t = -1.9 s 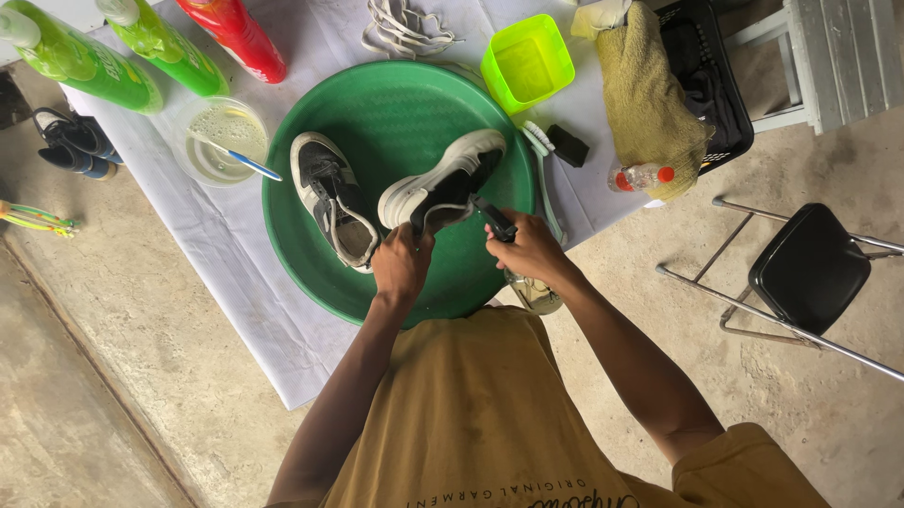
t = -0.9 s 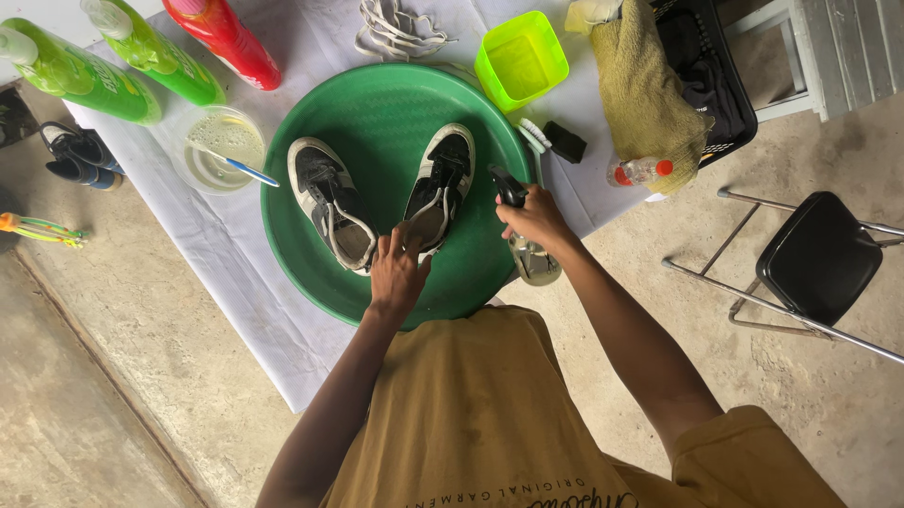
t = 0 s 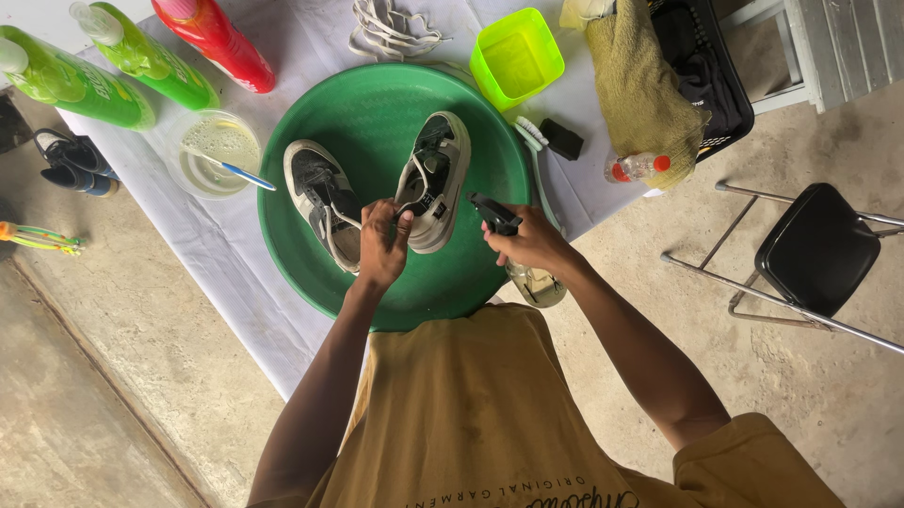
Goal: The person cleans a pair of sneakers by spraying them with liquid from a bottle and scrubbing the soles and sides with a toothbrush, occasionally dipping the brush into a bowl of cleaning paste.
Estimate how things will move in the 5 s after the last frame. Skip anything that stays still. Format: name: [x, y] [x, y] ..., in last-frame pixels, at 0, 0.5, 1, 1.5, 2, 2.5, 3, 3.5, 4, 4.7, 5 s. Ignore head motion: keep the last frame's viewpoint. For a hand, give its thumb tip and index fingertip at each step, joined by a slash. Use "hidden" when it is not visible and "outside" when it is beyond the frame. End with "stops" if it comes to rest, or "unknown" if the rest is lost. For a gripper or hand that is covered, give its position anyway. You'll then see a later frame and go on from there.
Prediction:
black and white sneaker: [432, 181] [436, 169] [428, 157] [396, 164] [383, 183] [385, 188] [406, 199] [434, 218] [442, 217] [438, 211] [436, 204]
clear spray bottle with black trigger: [523, 260] [507, 293] [506, 288] [510, 300] [502, 277] [498, 231] [522, 247] [541, 241] [539, 240] [529, 271] [525, 286]
left hand: [411, 212]/[406, 214] [418, 194]/[416, 205] [390, 178]/[407, 188] [347, 195]/[364, 190] [326, 214]/[350, 205] [328, 217]/[348, 209] [357, 220]/[370, 233] [408, 252]/[406, 247] [432, 277]/[423, 279] [392, 258]/[416, 276] [397, 245]/[416, 262]
right hand: [489, 237]/[486, 234] [480, 281]/[489, 270] [488, 282]/[492, 269] [483, 283]/[480, 274] [470, 258]/[469, 254] [470, 208]/[469, 206] [492, 234]/[488, 231] [511, 222]/[513, 222] [505, 222]/[504, 218] [493, 255]/[490, 251] [493, 271]/[494, 270]

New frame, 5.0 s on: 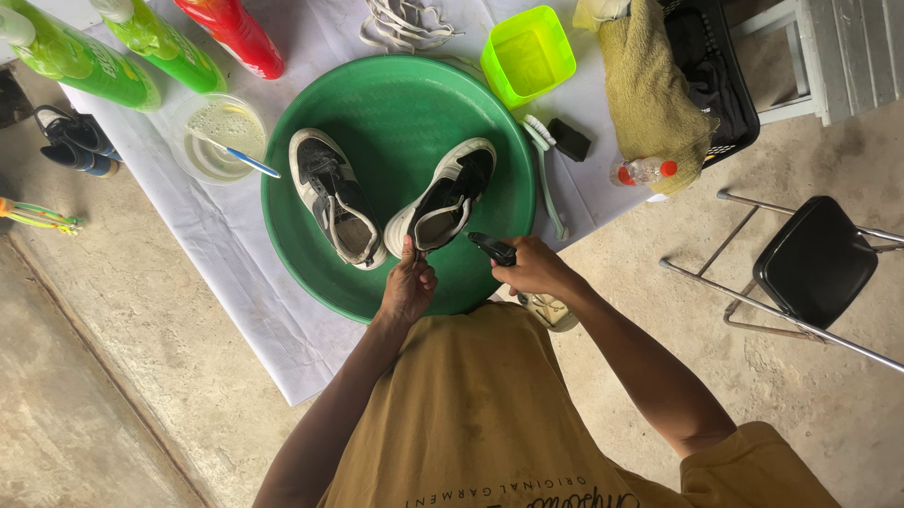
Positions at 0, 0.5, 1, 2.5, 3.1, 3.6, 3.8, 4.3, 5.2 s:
black and white sneaker: [442, 199] [453, 204] [455, 205] [447, 191] [447, 188] [450, 188] [450, 189] [445, 180] [451, 178]
clear spray bottle with black trigger: [528, 285] [530, 289] [537, 281] [521, 294] [534, 268] [551, 209] [544, 214] [511, 264] [567, 193]
left hand: [401, 239]/[419, 257] [426, 241]/[424, 260] [432, 250]/[429, 267] [421, 254]/[417, 235] [415, 234]/[409, 227] [422, 243]/[417, 233] [425, 245]/[421, 235] [420, 223]/[412, 218] [427, 224]/[417, 223]
right hand: [496, 269]/[497, 267] [498, 268]/[496, 267] [499, 265]/[498, 262] [490, 277]/[491, 271] [505, 244]/[505, 239] [521, 185]/[523, 189] [512, 189]/[516, 192] [486, 255]/[492, 249] [554, 190]/[559, 160]

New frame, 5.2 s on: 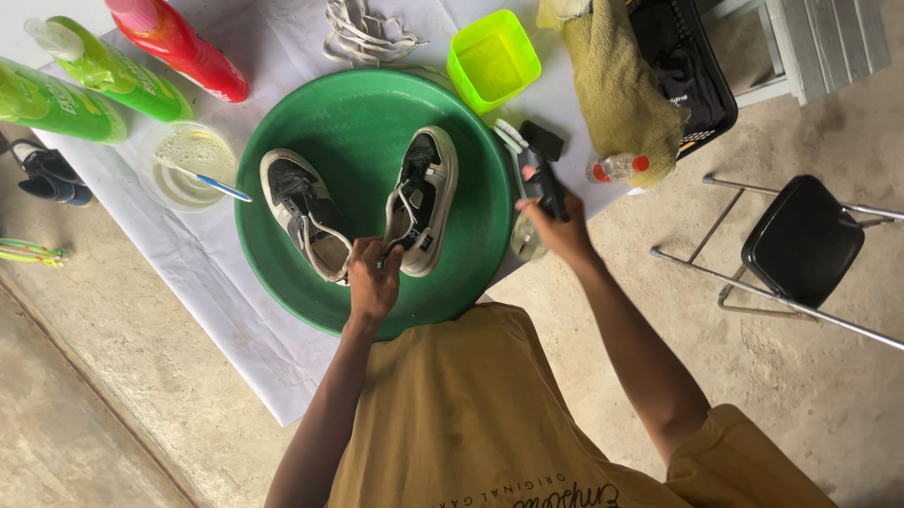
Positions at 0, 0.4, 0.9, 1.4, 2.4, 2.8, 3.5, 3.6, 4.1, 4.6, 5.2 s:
black and white sneaker: [421, 199] [432, 205] [430, 208] [422, 212] [422, 213] [426, 213] [419, 213] [411, 213] [414, 220] [414, 220] [422, 220]
black and white sneaker: [307, 214] [307, 214] [307, 214] [307, 214] [307, 214] [307, 214] [307, 214] [307, 214] [321, 227] [315, 198] [334, 198]
clear spray bottle with black trigger: [537, 212] [581, 96] [571, 83] [591, 83] stops
blue and white toothbrush: [205, 179] [205, 179] [205, 179] [205, 179] [242, 194] [240, 188] [244, 187] [251, 185] [258, 186] [252, 189] [360, 162]
left hand: [399, 248]/[390, 247] [412, 259]/[403, 253] [419, 268]/[413, 261] [413, 278]/[405, 273] [419, 280]/[409, 273] [421, 279]/[412, 272] [417, 279]/[407, 265] [401, 275]/[390, 262] [343, 271]/[319, 263] [319, 250]/[294, 230] [409, 275]/[402, 262]
right hand: [525, 206]/[528, 175] [577, 76]/[589, 74] [560, 93]/[586, 66] [329, 205]/[323, 189] [258, 200]/[255, 189] [264, 195]/[263, 187] [263, 190]/[265, 186] [268, 187]/[271, 181] [274, 189]/[279, 184] [269, 189]/[278, 197] [399, 182]/[393, 197]

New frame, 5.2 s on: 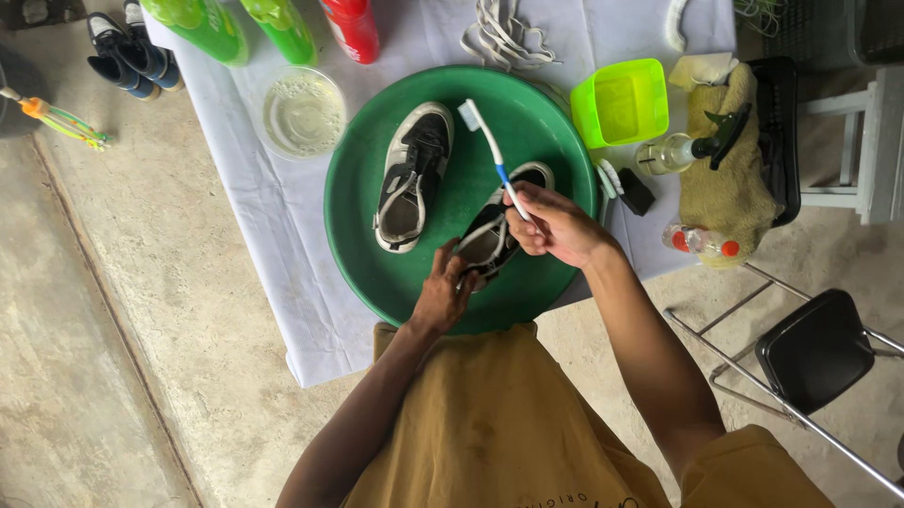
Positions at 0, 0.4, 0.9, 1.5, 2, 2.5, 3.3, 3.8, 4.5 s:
black and white sneaker: [501, 226] [495, 219] [489, 222] [485, 219] [483, 225] [484, 226] [485, 227] [486, 225] [491, 241]
blue and white toothbrush: [499, 164] [532, 279] [534, 276] [532, 256] [534, 265] [548, 230] [548, 236] [530, 277] [537, 284]
left hand: [476, 275]/[469, 260] [452, 252]/[456, 237] [446, 253]/[452, 252] [442, 252]/[450, 264] [440, 255]/[446, 267] [439, 255]/[446, 266] [441, 255]/[445, 267] [441, 253]/[444, 265] [457, 257]/[457, 274]
right hand: [525, 194]/[512, 205] [547, 289]/[554, 299] [546, 280]/[559, 291] [548, 264]/[565, 277] [546, 271]/[563, 279] [554, 235]/[570, 250] [558, 242]/[574, 260] [543, 283]/[560, 292] [547, 286]/[562, 300]

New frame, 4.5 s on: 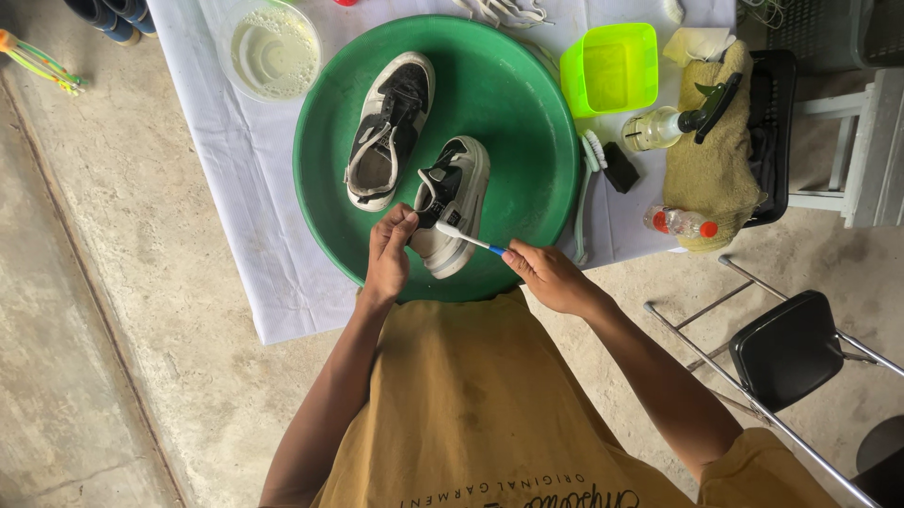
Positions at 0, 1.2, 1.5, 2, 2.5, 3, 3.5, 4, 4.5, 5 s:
black and white sneaker: [449, 205] [424, 225] [425, 226] [419, 221] stops
blue and white toothbrush: [490, 247] [473, 221] [473, 218] [467, 235] [460, 252] [469, 244] [461, 263] [468, 269] [464, 266] [483, 228]
left hand: [411, 217]/[412, 236] [373, 238]/[368, 254] [372, 238]/[367, 254] [364, 233]/[370, 245] [371, 231]/[377, 242] [367, 230]/[379, 233] [365, 225]/[375, 225] [357, 227]/[364, 222] stops
right hand: [503, 253]/[520, 269] [486, 228]/[504, 252] [480, 222]/[503, 244] [478, 241]/[499, 261] [474, 257]/[491, 269] [488, 253]/[498, 268] [476, 269]/[497, 280] [479, 270]/[500, 280] [481, 271]/[500, 283] [495, 233]/[510, 256]

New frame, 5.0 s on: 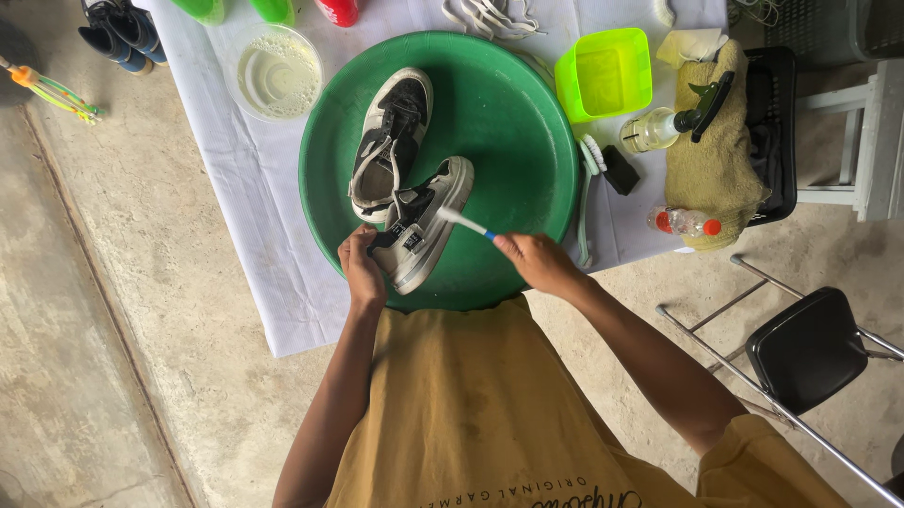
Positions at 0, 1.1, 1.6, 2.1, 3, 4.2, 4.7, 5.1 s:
blue and white toothbrush: [486, 233] [472, 262] [494, 216] [504, 206] [475, 170] [309, 93] [325, 99] [428, 213]
left hand: [363, 234]/[370, 230] [368, 237]/[378, 250] [372, 239]/[375, 259] [381, 246]/[380, 266] [379, 243]/[380, 265] [377, 235]/[376, 256] [375, 235]/[377, 255] [359, 235]/[373, 254]
right hand: [497, 238]/[513, 260] [486, 267]/[506, 279] [504, 223]/[518, 248] [514, 212]/[530, 239] [492, 176]/[494, 199] [335, 105]/[323, 88] [353, 108]/[343, 96] [458, 235]/[438, 209]

